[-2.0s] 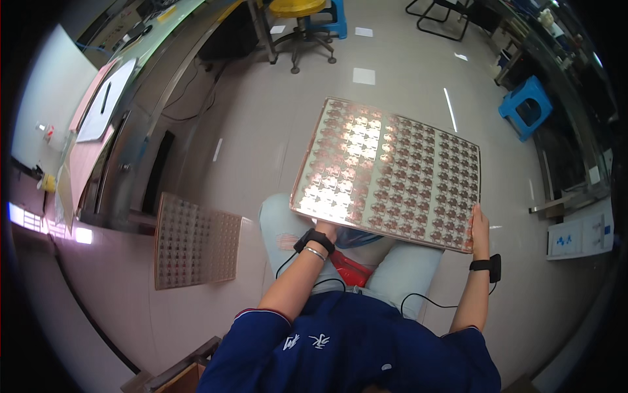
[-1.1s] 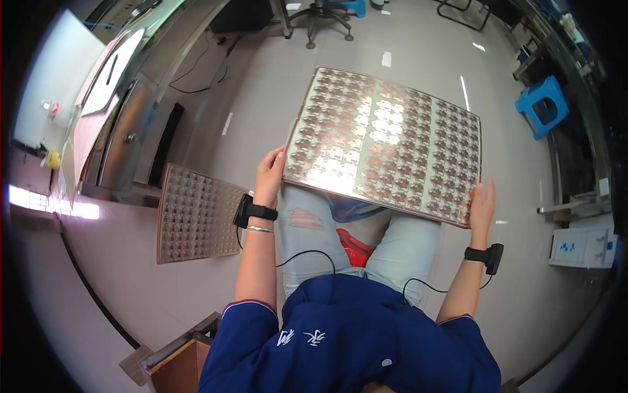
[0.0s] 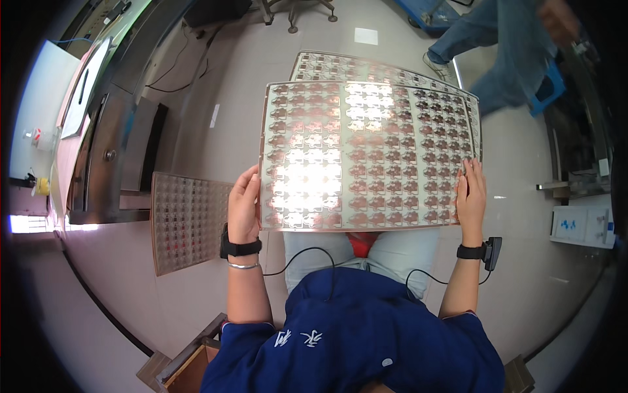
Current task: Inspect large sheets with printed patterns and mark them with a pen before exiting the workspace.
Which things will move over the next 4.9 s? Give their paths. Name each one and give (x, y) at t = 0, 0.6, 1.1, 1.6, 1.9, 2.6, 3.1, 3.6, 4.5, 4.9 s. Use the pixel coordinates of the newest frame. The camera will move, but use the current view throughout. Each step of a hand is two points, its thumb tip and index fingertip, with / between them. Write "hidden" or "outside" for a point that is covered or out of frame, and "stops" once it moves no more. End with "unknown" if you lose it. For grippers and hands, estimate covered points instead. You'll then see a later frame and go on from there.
copper-patterned circuit sheet: (369, 155) (370, 152) (376, 148) (376, 143) (385, 144) (384, 104) (387, 130) (389, 145) (396, 119) (385, 100)
left hand: (255, 175)/(262, 167) (241, 181)/(244, 171) (232, 183)/(236, 174) (228, 184)/(232, 175) (226, 181)/(229, 172) (273, 167)/(290, 150) (305, 160)/(320, 150) (283, 155)/(298, 155) (245, 152)/(283, 134) (279, 180)/(290, 168)
right hand: (465, 178)/(467, 161) (495, 178)/(491, 163) (498, 184)/(494, 166) (497, 185)/(493, 167) (498, 184)/(494, 165) (469, 183)/(465, 164) (490, 180)/(477, 165) (468, 177)/(458, 163) (474, 166)/(462, 150) (472, 169)/(464, 149)

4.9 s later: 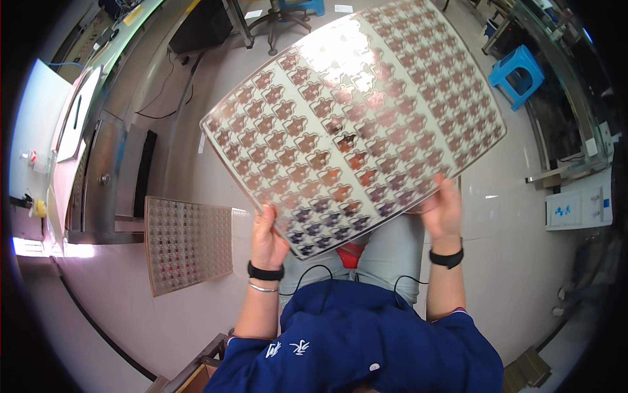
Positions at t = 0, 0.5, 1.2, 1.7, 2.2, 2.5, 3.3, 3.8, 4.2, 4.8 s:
copper-patterned circuit sheet: (355, 126) (335, 167) (342, 170) (327, 158) (327, 143) (351, 193) (370, 182) (382, 173) (381, 184) (357, 132)
left hand: (261, 207)/(270, 195) (210, 204)/(216, 195) (207, 206)/(213, 200) (199, 208)/(206, 203) (187, 206)/(191, 200) (228, 187)/(217, 167) (250, 208)/(257, 189) (248, 208)/(249, 191) (213, 197)/(236, 176) (288, 203)/(293, 179)
right hand: (446, 183)/(437, 164) (471, 181)/(456, 170) (457, 179)/(444, 169) (449, 189)/(442, 187) (475, 178)/(475, 167) (486, 151)/(462, 141) (492, 166)/(468, 151) (503, 173)/(487, 156) (488, 176)/(474, 164) (495, 167)/(468, 145)

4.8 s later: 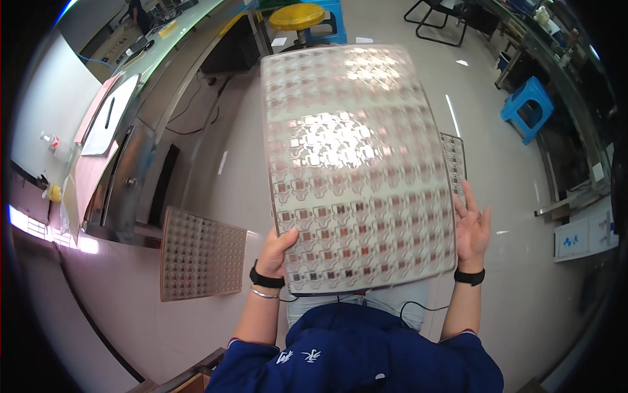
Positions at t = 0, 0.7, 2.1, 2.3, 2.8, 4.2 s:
copper-patterned circuit sheet: (358, 169) (382, 162) (277, 222) (233, 231) (198, 270) (190, 250)
copper-patterned circuit sheet: (453, 162) (453, 162) (453, 162) (453, 162) (453, 162) (348, 177)
left hand: (293, 228)/(300, 208) (275, 222)/(291, 209) (215, 220)/(213, 205) (203, 220)/(214, 205) (240, 288)/(246, 277) (254, 202)/(260, 193)
right hand: (488, 202)/(464, 182) (455, 207)/(447, 190) (458, 174)/(437, 163) (437, 176)/(413, 171) (261, 232)/(259, 221) (418, 219)/(422, 199)

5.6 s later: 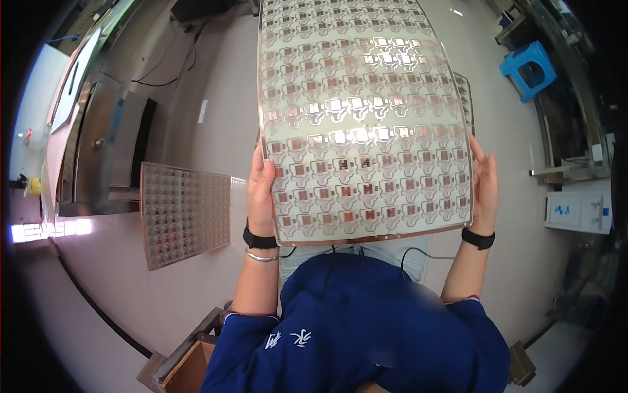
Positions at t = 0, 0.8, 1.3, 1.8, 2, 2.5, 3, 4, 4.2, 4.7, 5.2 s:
copper-patterned circuit sheet: (363, 118) (373, 133) (364, 84) (351, 126) (349, 130) (353, 137) (352, 200) (326, 143) (337, 140) (372, 138) (377, 143)
left hand: (272, 161)/(276, 134) (261, 161)/(279, 141) (271, 178)/(278, 157) (215, 181)/(226, 172) (213, 181)/(224, 172) (207, 179)/(218, 167) (190, 169)/(196, 152) (222, 173)/(233, 152) (225, 177)/(232, 153) (224, 180)/(223, 162) (223, 184)/(220, 169)
right hand: (491, 152)/(466, 134) (467, 143)/(450, 133) (470, 148)/(456, 128) (494, 150)/(478, 140) (483, 148)/(469, 139) (476, 146)/(465, 138) (517, 131)/(503, 113) (491, 138)/(471, 122) (498, 151)/(481, 134) (507, 146)/(487, 128) (501, 134)/(484, 120)

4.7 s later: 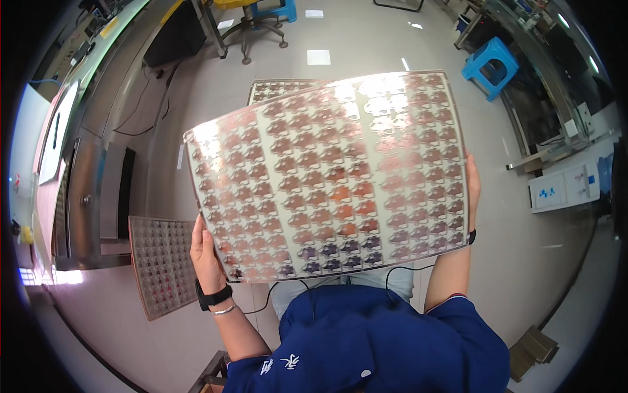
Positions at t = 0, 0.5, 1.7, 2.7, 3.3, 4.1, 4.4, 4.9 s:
copper-patterned circuit sheet: (332, 179) (339, 182) (247, 212) (175, 265) stops
copper-patterned circuit sheet: (283, 89) (283, 89) (283, 89) (283, 89) (339, 147) (327, 173) (314, 141) (312, 162)
left hand: (205, 230)/(202, 214) (205, 235)/(201, 220) (208, 281)/(210, 265) (199, 271)/(201, 261) (228, 196)/(234, 184) (186, 218)/(196, 201) (275, 212)/(277, 186) (229, 225)/(246, 209)
right hand: (470, 156)/(447, 143) (461, 146)/(443, 136) (326, 185)/(312, 167) (399, 162)/(393, 145) (397, 190)/(396, 166) (456, 165)/(443, 161) (419, 175)/(408, 164) (422, 179)/(407, 168)

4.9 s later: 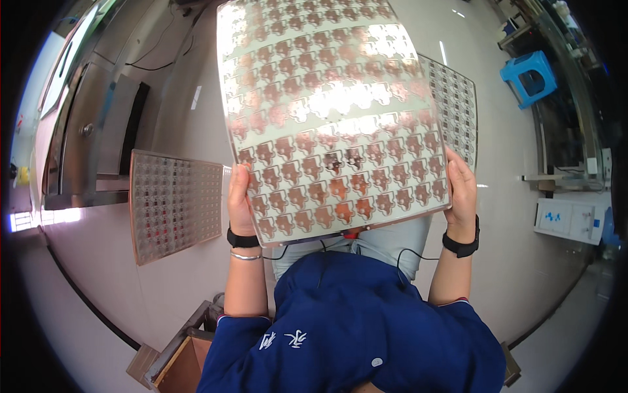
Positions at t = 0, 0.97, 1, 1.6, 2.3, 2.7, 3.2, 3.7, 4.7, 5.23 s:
copper-patterned circuit sheet: (336, 118) (348, 120) (348, 121) (351, 89) (353, 132) (372, 136) (382, 123) (370, 95) (362, 122) (342, 150)
left hand: (237, 168)/(258, 152) (236, 166)/(261, 149) (235, 165)/(264, 147) (249, 172)/(257, 155) (205, 180)/(215, 164) (205, 179)/(215, 166) (199, 179)/(206, 166) (169, 189)/(178, 174) (186, 169)/(194, 168) (202, 148)/(199, 127)
right hand: (452, 161)/(438, 146) (459, 139)/(443, 126) (457, 139)/(442, 126) (491, 154)/(484, 137) (485, 153)/(474, 138) (481, 149)/(467, 134) (480, 153)/(467, 139) (498, 155)/(494, 143) (485, 163)/(478, 152) (506, 139)/(493, 119)

